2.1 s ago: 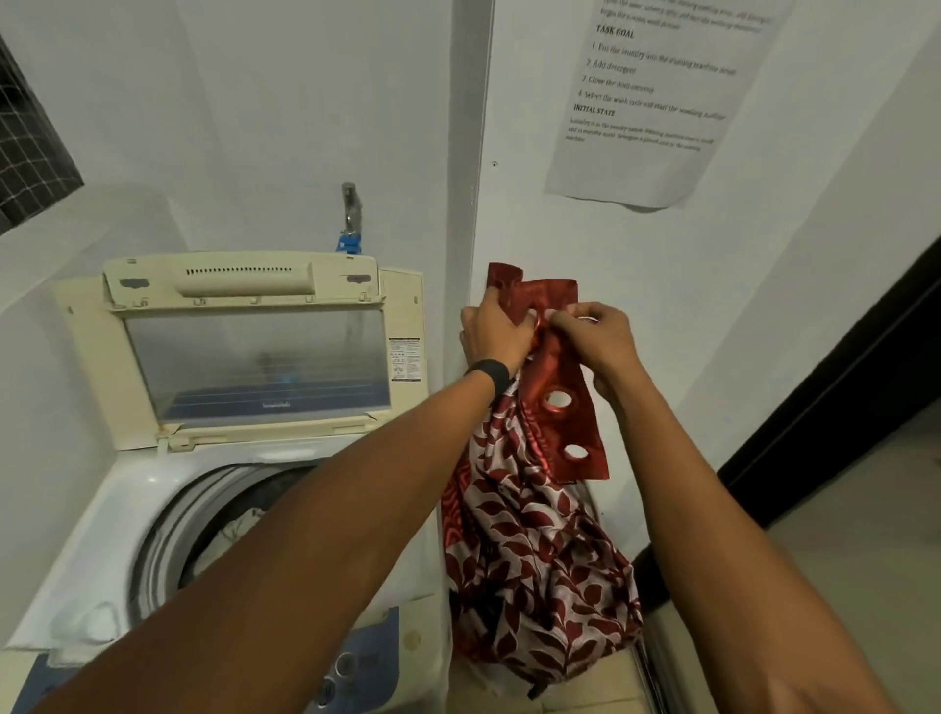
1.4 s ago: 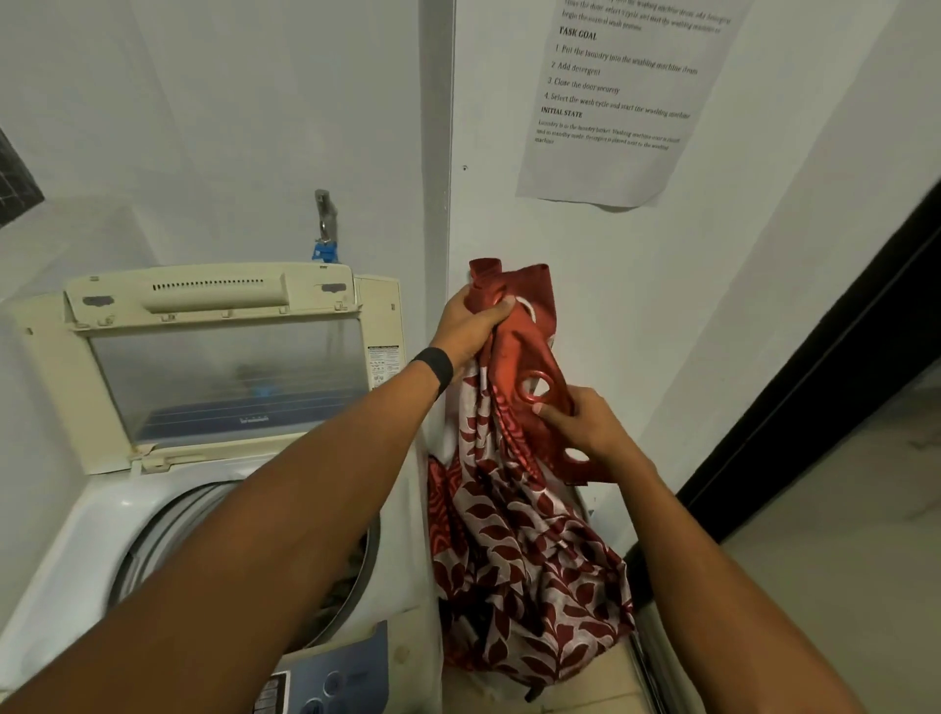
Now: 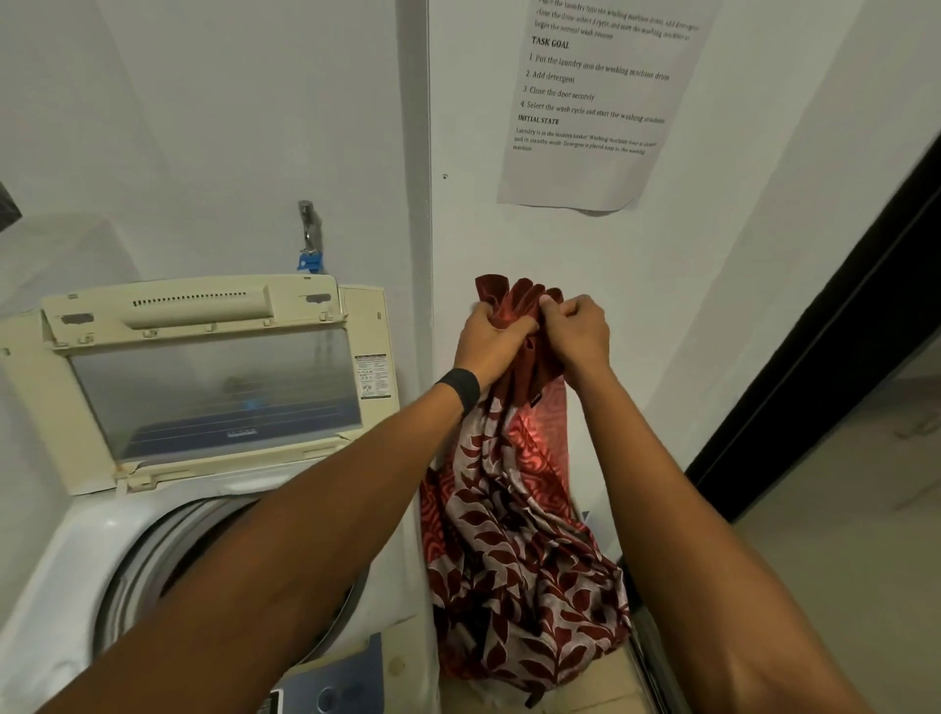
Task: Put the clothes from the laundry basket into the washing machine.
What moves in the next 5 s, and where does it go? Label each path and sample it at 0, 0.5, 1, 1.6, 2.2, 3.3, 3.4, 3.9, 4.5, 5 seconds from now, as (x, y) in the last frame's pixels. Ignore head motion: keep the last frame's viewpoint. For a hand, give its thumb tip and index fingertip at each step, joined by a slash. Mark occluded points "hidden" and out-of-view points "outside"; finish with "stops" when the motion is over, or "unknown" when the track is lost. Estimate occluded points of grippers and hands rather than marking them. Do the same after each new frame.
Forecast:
red leaf-patterned curtain: (518, 508) (518, 512) (504, 462) (528, 471) (509, 457) (520, 411) (510, 408) (522, 386) (515, 398) (546, 355)
left hand: (536, 321)/(514, 317) (542, 351)/(509, 320) (562, 224)/(552, 222) (544, 305)/(503, 280) (534, 285)/(491, 244) (530, 306)/(493, 282) (518, 295)/(484, 267) (521, 313)/(473, 298) (524, 305)/(486, 284) (485, 330)/(457, 301)
right hand: (547, 297)/(553, 316) (524, 312)/(523, 329) (459, 438)/(468, 416) (546, 305)/(541, 287) (492, 394)/(533, 342) (523, 325)/(552, 271) (499, 376)/(542, 319) (537, 306)/(566, 281) (493, 367)/(536, 324) (599, 320)/(608, 290)

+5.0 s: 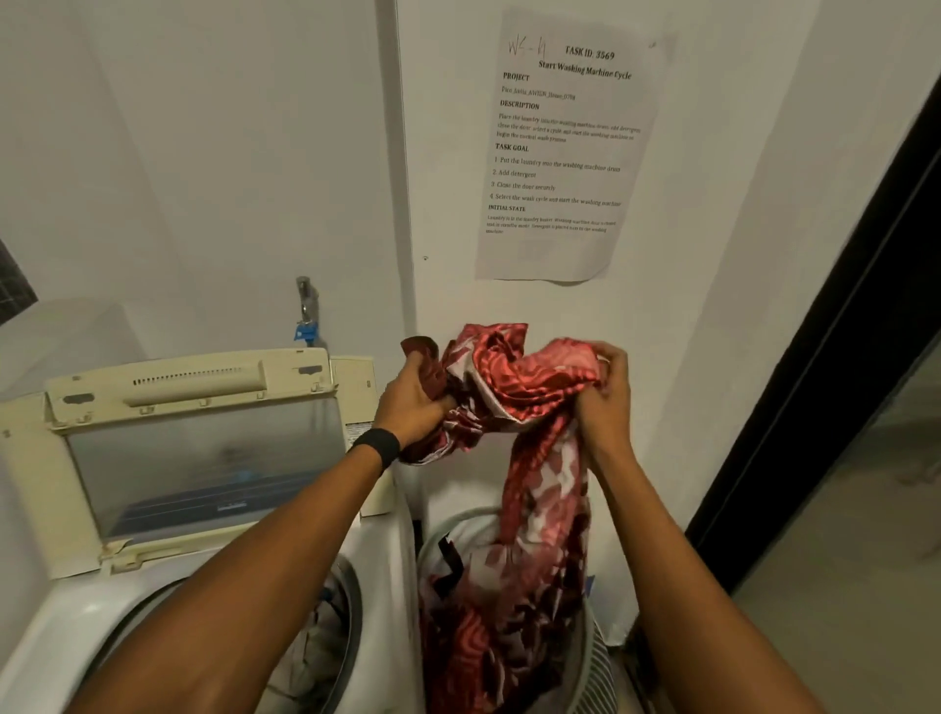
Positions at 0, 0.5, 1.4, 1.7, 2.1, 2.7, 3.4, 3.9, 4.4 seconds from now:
red leaf-patterned curtain: (526, 420) (505, 455) (508, 442) (505, 445) (495, 439) (511, 427) (501, 446) (512, 380) (366, 442)
left hand: (467, 397)/(440, 370) (488, 400)/(481, 390) (479, 386)/(474, 375) (499, 420)/(479, 393) (493, 380)/(477, 387) (469, 387)/(465, 386) (511, 370)/(490, 368) (495, 363)/(465, 352) (342, 473)/(313, 455)
right hand: (573, 385)/(580, 356) (504, 374)/(495, 361) (513, 351)/(513, 347) (499, 374)/(507, 353) (501, 405)/(546, 358) (555, 341)/(570, 321) (518, 382)/(523, 369) (552, 417)/(545, 407) (428, 447)/(414, 447)

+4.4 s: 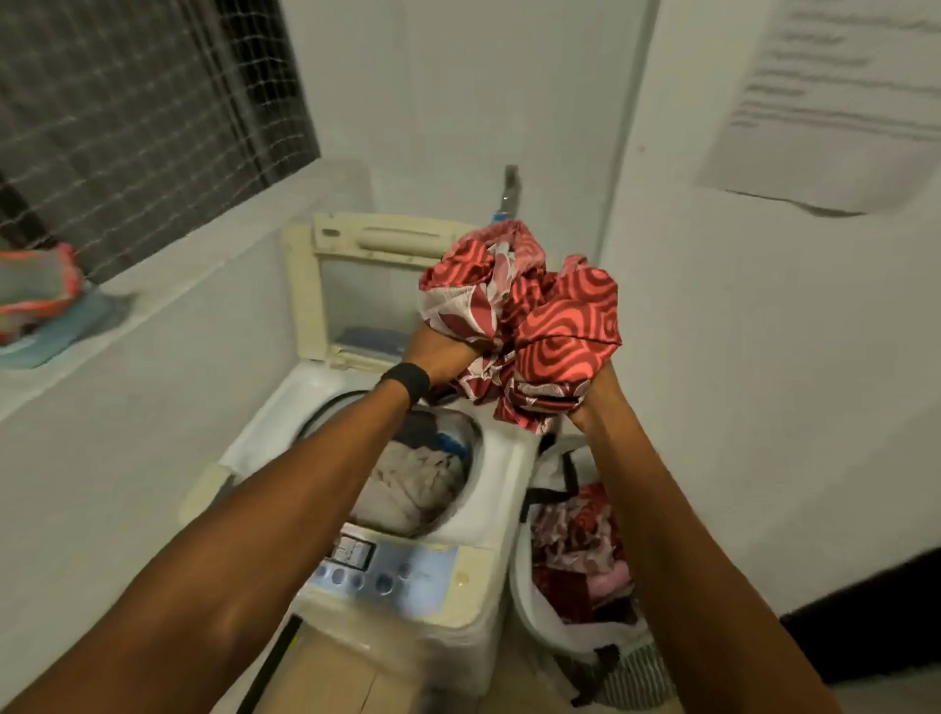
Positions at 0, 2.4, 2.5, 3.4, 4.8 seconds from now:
red leaf-patterned curtain: (522, 321) hidden (413, 463) (401, 468) (401, 468)
red and pink leaf-patterned curtain: (576, 545) (576, 545) (576, 545) (537, 390) (673, 415)

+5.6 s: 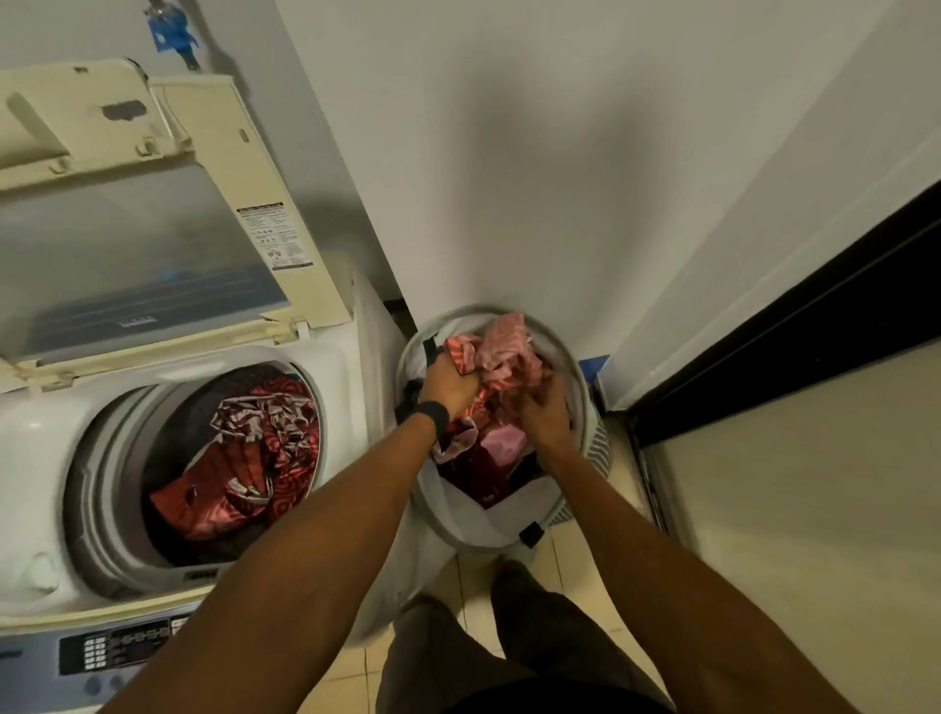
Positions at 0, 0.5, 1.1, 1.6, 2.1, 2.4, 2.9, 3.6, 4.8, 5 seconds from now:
red and pink leaf-patterned curtain: (493, 386) (478, 400) (491, 357) (471, 355) (472, 346) (470, 361) (467, 346) (486, 367) (467, 356) (484, 354)
left hand: (485, 367)/(485, 352) (480, 434)/(469, 404) (479, 406)/(476, 382) (462, 226)/(456, 246) (462, 176)/(449, 211) (475, 171)/(500, 199) (375, 94)/(420, 129) (444, 174)/(459, 163) (385, 73)/(397, 113) (303, 39)/(461, 104)
right hand: (511, 386)/(528, 371) (484, 472)/(495, 474) (514, 362)/(509, 372) (460, 374)/(480, 356) (521, 169)/(542, 220) (464, 196)/(474, 199) (481, 302)/(499, 296) (447, 205)/(511, 192) (464, 250)/(470, 217) (443, 175)/(439, 134)

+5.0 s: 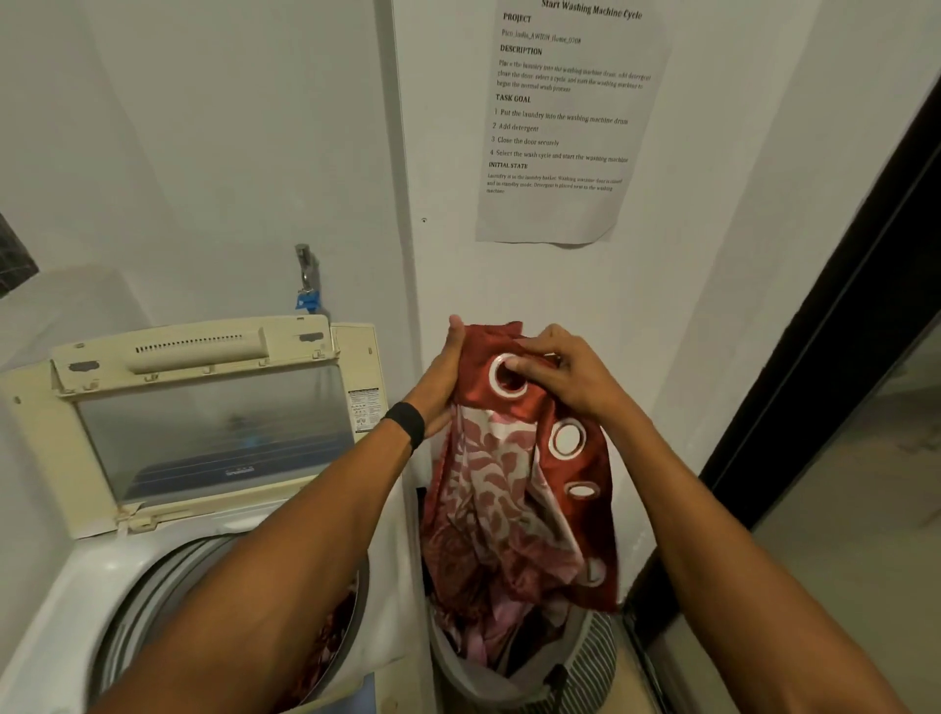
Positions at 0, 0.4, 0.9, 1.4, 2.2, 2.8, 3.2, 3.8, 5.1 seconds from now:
red and pink leaf-patterned curtain: (512, 478) (505, 473) (515, 475) (485, 476) (483, 471) (495, 452) (490, 452) (484, 455) (488, 438)
left hand: (462, 316)/(508, 339) (486, 343)/(490, 345) (504, 334)/(491, 329) (511, 353)/(509, 353) (478, 350)/(473, 347) (497, 365)/(496, 340) (481, 348)/(475, 339) (493, 347)/(477, 336) (510, 312)/(505, 306)
right hand: (508, 364)/(504, 349) (509, 364)/(523, 354) (513, 322)/(538, 344) (509, 316)/(511, 356) (516, 430)/(514, 419) (500, 350)/(520, 344) (518, 352)/(539, 360) (520, 345)/(494, 350) (497, 353)/(540, 309)

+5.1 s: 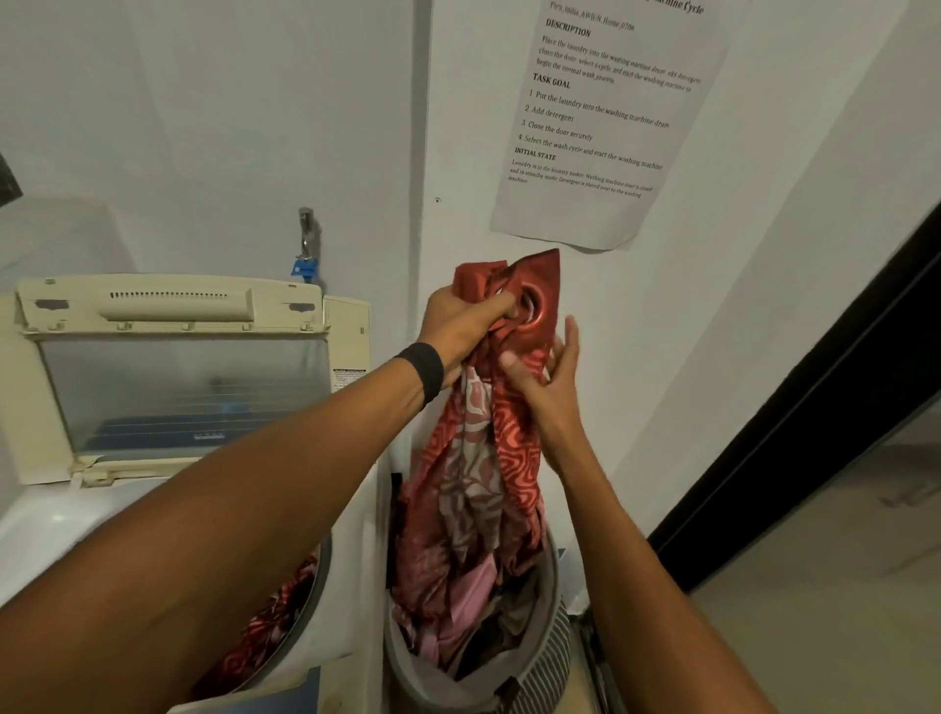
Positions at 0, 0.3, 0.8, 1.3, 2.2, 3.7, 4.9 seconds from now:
red and pink leaf-patterned curtain: (473, 442) (484, 412) (504, 422) (500, 421) (510, 387) (497, 407) (481, 420)
left hand: (516, 312)/(511, 304) (548, 236)/(541, 242) (516, 307)/(482, 291) (539, 320)/(499, 292) (511, 304)/(475, 274) (536, 287)/(490, 282) (530, 266)/(469, 262)
right hand: (496, 354)/(548, 313) (436, 462)/(447, 444) (536, 325)/(536, 300) (522, 327)/(535, 295) (575, 271)/(585, 256) (537, 300)/(528, 284) (542, 305)/(548, 298)

